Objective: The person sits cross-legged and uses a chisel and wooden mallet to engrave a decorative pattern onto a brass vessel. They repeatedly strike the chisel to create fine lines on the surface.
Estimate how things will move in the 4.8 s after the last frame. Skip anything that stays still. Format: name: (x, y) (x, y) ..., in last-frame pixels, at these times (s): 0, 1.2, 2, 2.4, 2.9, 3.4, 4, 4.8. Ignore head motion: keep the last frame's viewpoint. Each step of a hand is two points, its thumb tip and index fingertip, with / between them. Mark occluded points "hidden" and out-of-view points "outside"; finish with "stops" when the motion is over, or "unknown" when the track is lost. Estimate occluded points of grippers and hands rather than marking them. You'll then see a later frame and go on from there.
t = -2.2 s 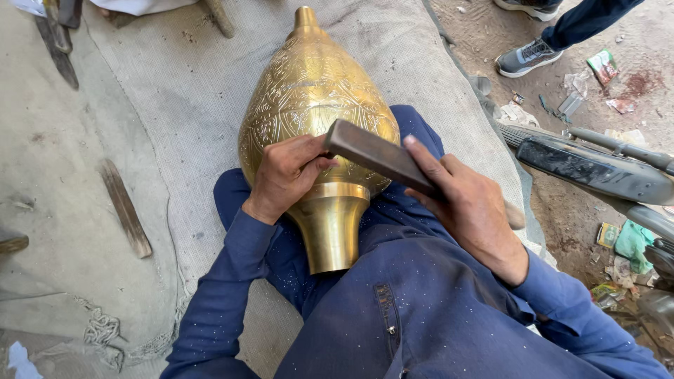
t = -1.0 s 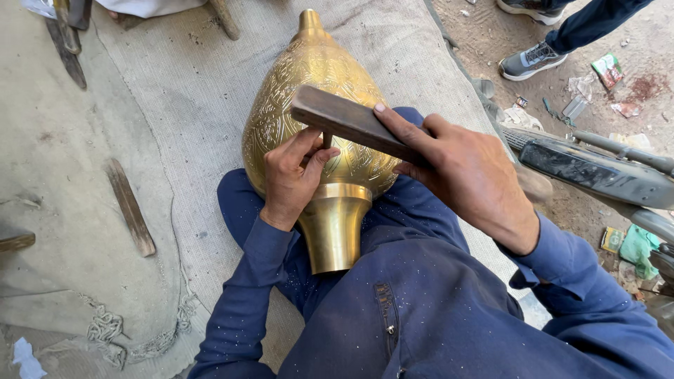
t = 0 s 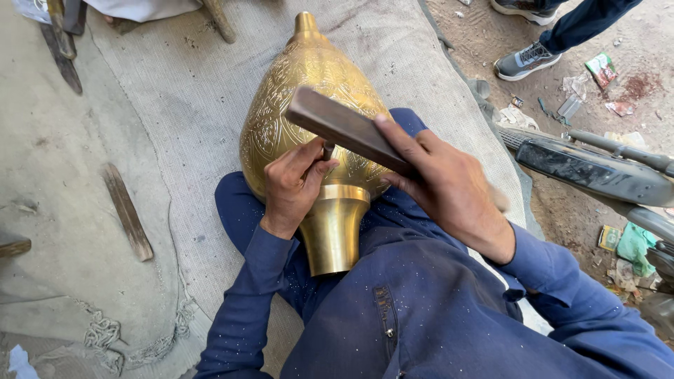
dark wooden mallet stick: (395, 151) (410, 172) (441, 115) (404, 62) (425, 80) (458, 87) (440, 89) (483, 69)
small metal chisel: (327, 153) (319, 163) (317, 118) (315, 118) (316, 120) (316, 125) (313, 122) (319, 123)
left hand: (338, 161)/(328, 138) (327, 162)/(318, 148) (329, 125)/(309, 92) (330, 125)/(306, 94) (331, 125)/(309, 97) (330, 126)/(307, 100) (327, 126)/(304, 98) (331, 129)/(311, 102)
right hand: (384, 180)/(379, 114) (408, 205)/(412, 146) (417, 137)/(405, 82) (403, 91)/(368, 21) (399, 88)/(363, 29) (411, 101)/(363, 50) (417, 107)/(386, 59) (435, 91)/(379, 43)

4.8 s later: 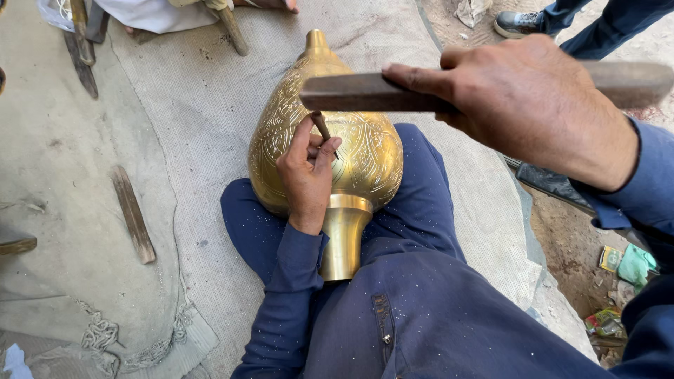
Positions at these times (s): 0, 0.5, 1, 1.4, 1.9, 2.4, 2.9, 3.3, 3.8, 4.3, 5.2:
dark wooden mallet stick: (484, 89) (467, 94) (430, 104) (465, 116) (467, 108) (471, 112) (461, 119) (467, 120) (458, 105) (442, 101) (453, 118)
small metal chisel: (325, 135) (326, 139) (325, 141) (323, 138) (324, 138) (326, 140) (329, 145) (325, 141) (326, 141) (327, 142) (321, 149)
left hand: (337, 141)/(319, 114) (339, 143)/(318, 118) (339, 144)/(316, 120) (335, 143)/(315, 115) (337, 142)/(316, 113) (338, 145)/(320, 122) (342, 151)/(325, 130) (335, 145)/(317, 116) (339, 145)/(320, 117) (339, 147)/(321, 121) (335, 151)/(316, 128)
right hand: (438, 109)/(386, 61) (423, 121)/(379, 71) (418, 137)/(381, 80) (426, 121)/(397, 78) (427, 117)/(389, 61) (431, 130)/(393, 84) (431, 150)/(395, 92) (437, 130)/(406, 93) (433, 123)/(401, 66) (424, 124)/(395, 75) (441, 133)/(414, 89)

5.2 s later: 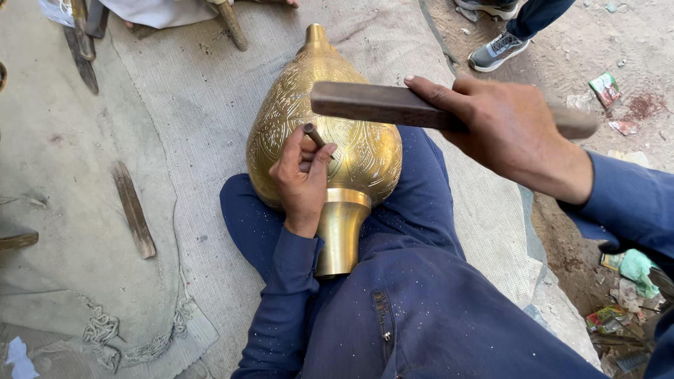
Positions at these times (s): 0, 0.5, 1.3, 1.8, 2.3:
dark wooden mallet stick: (453, 112) (452, 101) (428, 100) (447, 110) (450, 114)
right hand: (441, 127)/(413, 82) (428, 129)/(398, 76) (415, 126)/(392, 65) (423, 134)/(392, 89) (435, 130)/(415, 88)

